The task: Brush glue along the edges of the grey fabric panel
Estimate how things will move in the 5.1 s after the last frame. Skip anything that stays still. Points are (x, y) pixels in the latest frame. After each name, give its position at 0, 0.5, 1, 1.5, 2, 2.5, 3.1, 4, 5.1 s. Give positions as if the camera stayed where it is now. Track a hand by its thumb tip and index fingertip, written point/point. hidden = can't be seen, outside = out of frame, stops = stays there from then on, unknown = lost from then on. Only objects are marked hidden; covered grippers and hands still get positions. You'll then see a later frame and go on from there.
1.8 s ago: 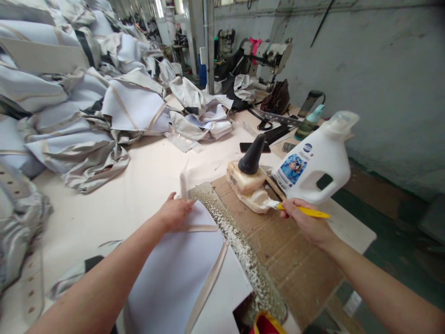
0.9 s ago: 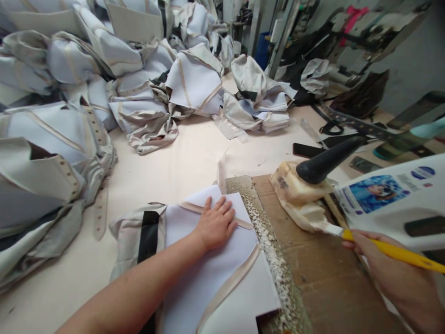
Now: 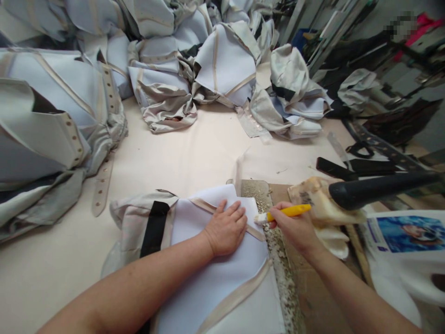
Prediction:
yellow-handled glue brush: (283, 213) (287, 230) (294, 239) (304, 265) (297, 257) (302, 259) (313, 299) (316, 305) (273, 195)
grey fabric panel with beige seams: (202, 267) (202, 267) (202, 267) (202, 267) (202, 267) (202, 267) (202, 267) (202, 267) (203, 252)
left hand: (247, 229)/(248, 221) (246, 229)/(247, 223) (246, 232)/(244, 230) (247, 232)/(245, 230) (253, 267)/(254, 249) (252, 268)/(255, 249) (261, 319)/(264, 296) (255, 316)/(263, 296) (227, 200)/(215, 191)
right hand: (271, 209)/(272, 217) (274, 225)/(275, 233) (279, 231)/(279, 240) (287, 253)/(288, 266) (283, 248)/(281, 254) (288, 251)/(284, 258) (295, 283)/(294, 296) (303, 296)/(296, 292) (265, 193)/(261, 198)

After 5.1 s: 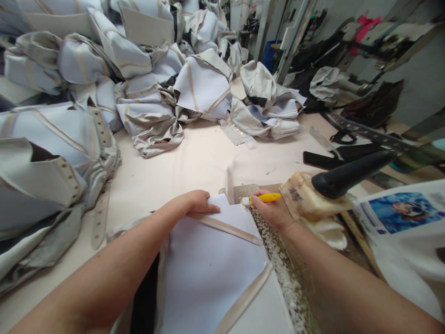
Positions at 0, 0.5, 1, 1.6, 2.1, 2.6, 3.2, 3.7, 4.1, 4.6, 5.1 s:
yellow-handled glue brush: (261, 199) hidden hidden (337, 276) (291, 210) (273, 189) (265, 185) (278, 203) (291, 222) (295, 233) (296, 224)
grey fabric panel with beige seams: (205, 269) (202, 301) (194, 228) (203, 264) (207, 264) stops
left hand: (220, 212)/(210, 203) (210, 210)/(212, 200) (242, 265)/(240, 243) (267, 294)/(270, 267) (229, 195)/(225, 183) (240, 205)/(243, 193) (255, 223)/(256, 212) (254, 223)/(255, 212) (260, 236)/(256, 232) (260, 241)/(257, 235) (260, 241)/(257, 235)

